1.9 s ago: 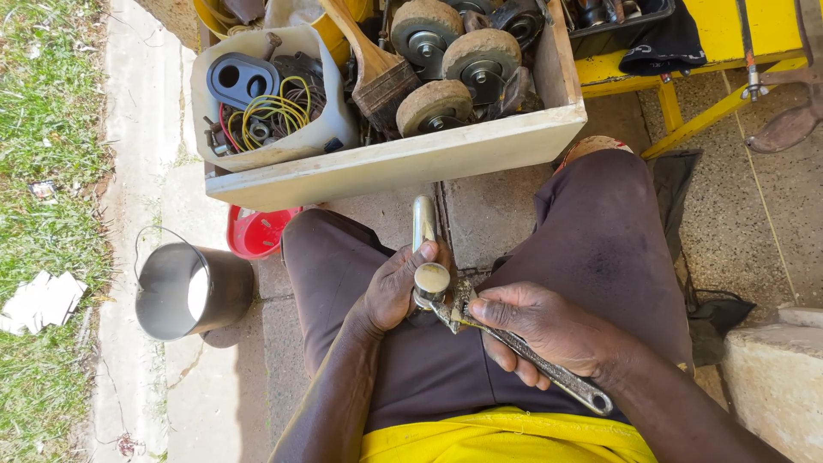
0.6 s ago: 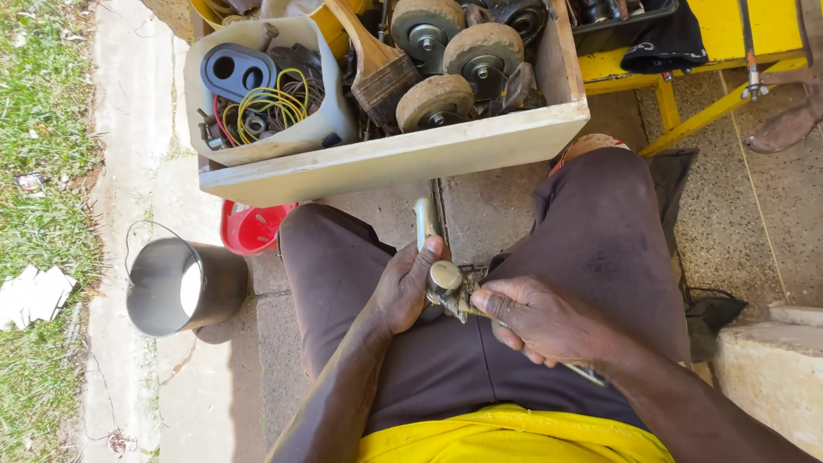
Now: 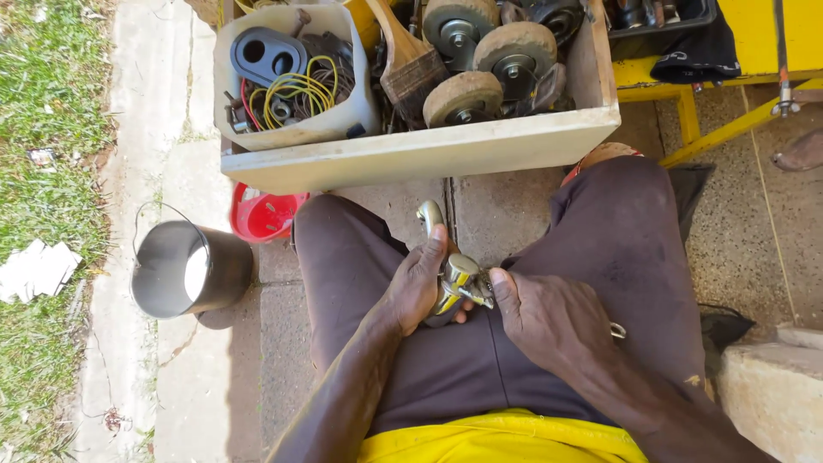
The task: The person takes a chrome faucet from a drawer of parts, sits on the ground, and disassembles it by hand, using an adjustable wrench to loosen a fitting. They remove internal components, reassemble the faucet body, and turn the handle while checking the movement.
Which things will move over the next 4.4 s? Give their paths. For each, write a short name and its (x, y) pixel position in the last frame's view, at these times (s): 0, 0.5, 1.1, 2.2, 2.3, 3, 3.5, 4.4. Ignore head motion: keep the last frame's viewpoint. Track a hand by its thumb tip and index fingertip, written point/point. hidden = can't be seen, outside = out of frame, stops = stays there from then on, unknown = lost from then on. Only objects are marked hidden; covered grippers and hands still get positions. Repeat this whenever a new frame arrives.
chrome faucet body: (446, 293) (445, 298) (449, 296) (424, 261) (426, 264) (436, 305) (436, 311) (455, 322)
adjustable wrench: (527, 304) (517, 297) (518, 295) (487, 352) (492, 352) (539, 332) (552, 294) (512, 293)
faucet valve cartridge with chrome cap: (460, 269) (460, 271) (466, 294) (457, 244) (460, 246) (462, 276) (465, 281) (492, 300)
left hand: (441, 230)/(465, 277) (443, 229)/(484, 244) (435, 231)/(498, 240) (417, 254)/(429, 243) (424, 258)/(432, 250) (435, 235)/(482, 238) (441, 233)/(482, 236) (467, 245)/(491, 247)
right hand: (498, 264)/(522, 309) (498, 269)/(516, 297) (501, 264)/(507, 286) (477, 301)/(459, 307) (480, 300)/(460, 308) (515, 311)/(491, 322) (516, 296)/(527, 299) (497, 316)/(481, 283)

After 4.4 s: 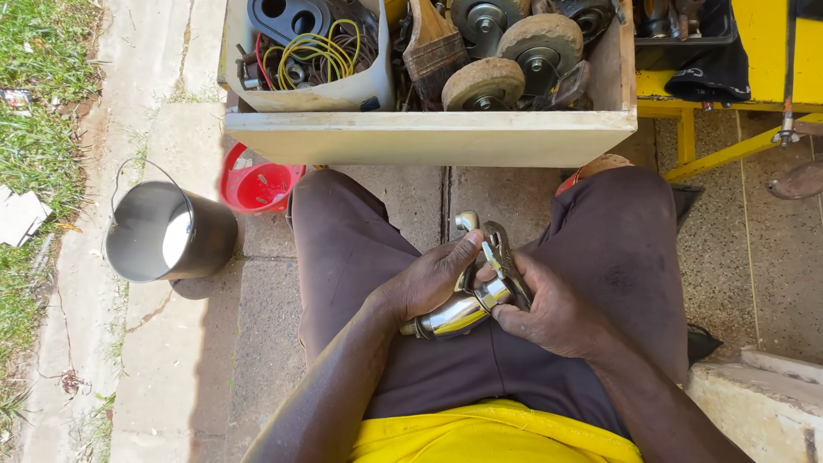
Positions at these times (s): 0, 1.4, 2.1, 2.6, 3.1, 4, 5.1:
chrome faucet body: (454, 310) (461, 290) (459, 295) (470, 290) (471, 293) stops
adjustable wrench: (517, 286) (730, 80) stops
faucet valve cartridge with chrome cap: (492, 292) (494, 266) (496, 273) (501, 275) (507, 282) stops
left hand: (476, 234)/(496, 240) (484, 245)/(494, 233) (472, 233)/(486, 249) (499, 331)/(482, 242) (491, 320)/(501, 250) stops
right hand: (495, 309)/(481, 275) (595, 184)/(592, 186) (496, 290)/(483, 257) (496, 292)/(485, 265) (499, 296)/(490, 276) (498, 297)/(492, 265) (505, 298)/(496, 275)

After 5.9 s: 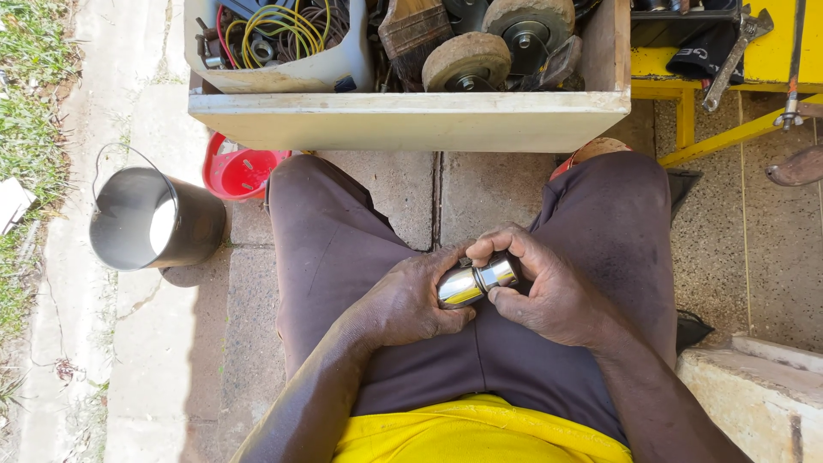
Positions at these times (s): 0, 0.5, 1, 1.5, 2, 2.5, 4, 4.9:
chrome faucet body: (457, 288) (456, 288) (453, 288) (455, 287) (454, 285) (454, 286) (468, 263) (469, 291)
faucet valve cartridge with chrome cap: (496, 273) (493, 271) (494, 271) (494, 270) (496, 269) (498, 268) (581, 236) (594, 258)
left hand: (474, 313)/(486, 247) (475, 314)/(489, 244) (475, 314)/(487, 244) (475, 310)/(486, 239) (478, 311)/(488, 237) (475, 311)/(489, 243) (467, 303)/(454, 262) (475, 319)/(486, 269)
right hand: (492, 294)/(474, 255) (485, 276)/(477, 259) (490, 294)/(478, 255) (485, 283)/(477, 260) (493, 290)/(478, 256) (494, 291)/(475, 257) (599, 255)/(586, 211) (625, 261)/(592, 230)

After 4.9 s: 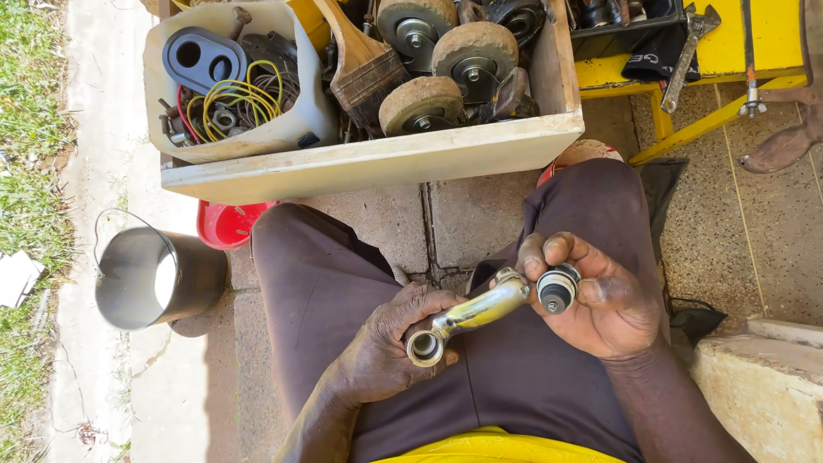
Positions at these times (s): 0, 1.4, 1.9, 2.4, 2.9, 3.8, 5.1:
chrome faucet body: (447, 328) (412, 301) (419, 301) (429, 304) (426, 302) (420, 315) hidden
faucet valve cartridge with chrome cap: (557, 288) (566, 269) (549, 256) (537, 283) (511, 302) (500, 311) (722, 46)
left hand: (458, 355)/(462, 304) (431, 330)/(425, 282) (432, 324)/(432, 275) (433, 325)/(445, 281) (434, 327)/(436, 280) (442, 338)/(430, 290) unknown
right hand: (586, 289)/(552, 260) (596, 272)/(560, 240) (575, 259)/(544, 231) (555, 292)/(552, 257) (522, 314)/(525, 280) (515, 318)/(491, 275) (720, 59)/(752, 13)

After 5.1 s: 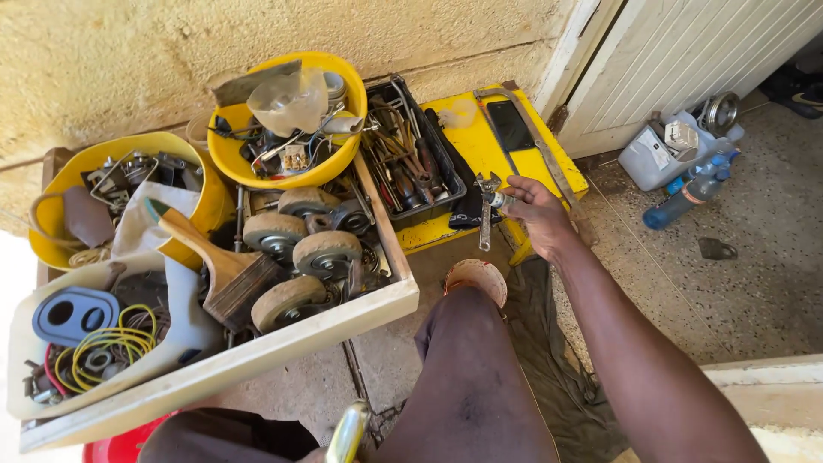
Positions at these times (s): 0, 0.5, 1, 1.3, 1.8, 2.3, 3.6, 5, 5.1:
chrome faucet body: hidden hidden (372, 439) (361, 452) outside outside outside outside outside
right hand: (503, 210)/(511, 178) (499, 206)/(486, 178) (501, 209)/(501, 172) (449, 314)/(450, 317) (393, 437)/(371, 423) outside outside (381, 421)/outside (390, 417)/(394, 455)

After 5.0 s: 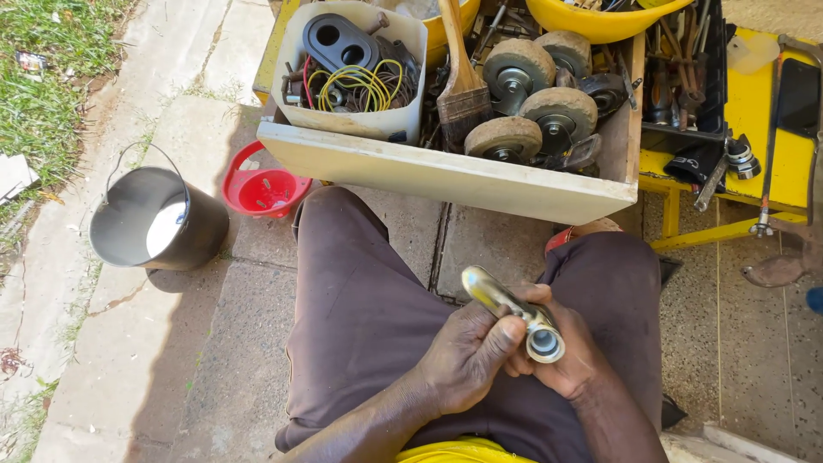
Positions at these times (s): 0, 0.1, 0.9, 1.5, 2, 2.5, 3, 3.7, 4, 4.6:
chrome faucet body: (530, 322) (536, 324) (511, 308) (538, 314) (534, 316) (550, 302) (535, 314) (550, 298) (545, 305) (553, 303)
left hand: (515, 324)/(548, 291) (524, 327)/(552, 294) (485, 295)/(523, 283) (539, 368)/(545, 340) (538, 372)/(539, 336) (542, 351)/(551, 330) (535, 387)/(544, 328) (544, 358)/(540, 320) (547, 376)/(546, 323) (552, 386)/(557, 313)
right hand: (533, 285)/(501, 321) (527, 290)/(516, 319) (522, 283)/(481, 293) (550, 275)/(547, 288) (550, 275)/(532, 290) (571, 272)/(554, 285) (555, 273)/(539, 288) (588, 272)/(566, 284) (573, 273)/(554, 286) (575, 271)/(556, 284)

